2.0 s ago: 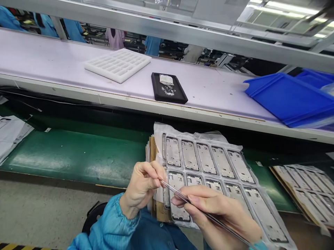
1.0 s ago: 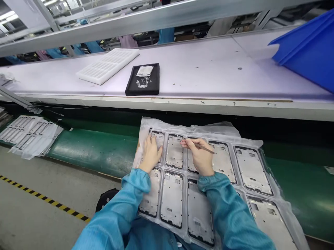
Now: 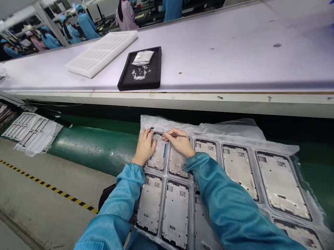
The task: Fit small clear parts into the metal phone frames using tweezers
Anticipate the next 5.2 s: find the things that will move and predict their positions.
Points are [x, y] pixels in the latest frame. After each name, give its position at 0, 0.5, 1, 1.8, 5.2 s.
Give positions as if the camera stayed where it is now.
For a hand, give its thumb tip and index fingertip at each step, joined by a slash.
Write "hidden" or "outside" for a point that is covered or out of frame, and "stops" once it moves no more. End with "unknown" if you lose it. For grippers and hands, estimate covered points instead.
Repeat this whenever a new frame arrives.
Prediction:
metal tweezers: [174, 135] [174, 137] [172, 138] [184, 130] hidden
left hand: [155, 139]/[155, 131] [158, 143]/[158, 134] [157, 143]/[159, 134] [139, 101]/[143, 97] outside
right hand: [163, 132]/[165, 137] [164, 135]/[166, 139] [163, 136]/[165, 139] [174, 127]/[172, 130] unknown

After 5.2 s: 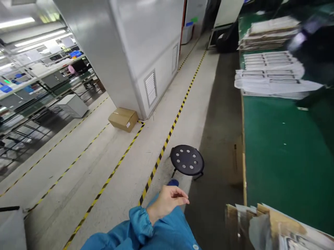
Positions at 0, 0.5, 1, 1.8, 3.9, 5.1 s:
left hand: [192, 202]/[187, 200] [175, 224]/[177, 218] [146, 225]/[148, 213] unknown

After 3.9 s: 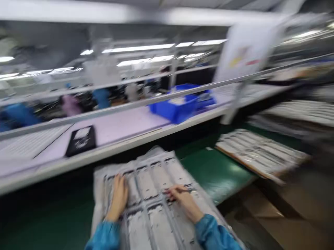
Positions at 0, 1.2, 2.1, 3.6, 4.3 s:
metal tweezers: [177, 191] [134, 172] [135, 172] [134, 172] [136, 167]
left hand: [137, 173]/[134, 167] [125, 184]/[124, 178] [125, 185]/[125, 178] [124, 188]/[124, 178] [125, 184]/[125, 179]
right hand: [170, 194]/[169, 201] [128, 174]/[131, 178] [128, 174]/[130, 177] [128, 175]/[130, 178] [128, 169]/[131, 171]

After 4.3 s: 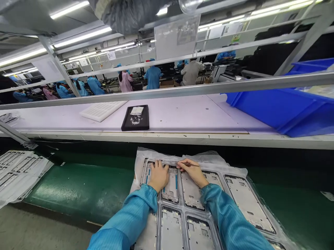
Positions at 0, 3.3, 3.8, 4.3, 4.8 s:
metal tweezers: [187, 165] hidden hidden outside outside

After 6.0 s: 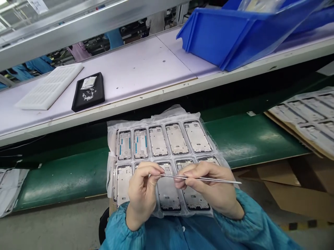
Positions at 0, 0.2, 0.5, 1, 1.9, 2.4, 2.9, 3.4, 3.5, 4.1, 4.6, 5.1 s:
metal tweezers: [200, 179] [222, 167] [244, 160] [244, 154] [215, 147] [168, 120] [166, 123] stops
left hand: [156, 171]/[161, 174] [171, 164]/[176, 167] [193, 158]/[194, 163] [201, 156]/[197, 155] [151, 137]/[143, 128] [149, 133]/[146, 127] [152, 131]/[149, 125] [153, 133]/[153, 128] stops
right hand: [187, 181]/[188, 180] [205, 171]/[209, 170] [225, 165]/[230, 163] [229, 155]/[226, 158] [202, 144]/[198, 148] [157, 121]/[161, 123] [159, 124]/[161, 127] stops

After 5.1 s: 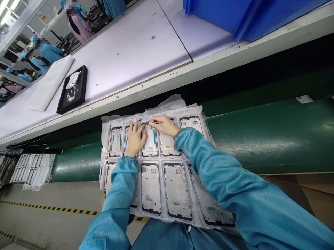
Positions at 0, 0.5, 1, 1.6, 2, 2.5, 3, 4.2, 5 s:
metal tweezers: [155, 123] [156, 122] [153, 122] [162, 116] [228, 138] [219, 145] [221, 151] [235, 157] hidden
left hand: [144, 133]/[145, 125] [145, 132]/[146, 124] [145, 132]/[146, 124] [127, 130]/[127, 121] [66, 105]/[70, 106] [77, 101]/[78, 99] unknown
right hand: [149, 124]/[151, 127] [149, 124]/[151, 127] [149, 123]/[150, 126] [148, 117]/[154, 119] [209, 133]/[212, 131] [207, 140]/[211, 141] [208, 144]/[214, 146] [214, 150]/[213, 149] unknown

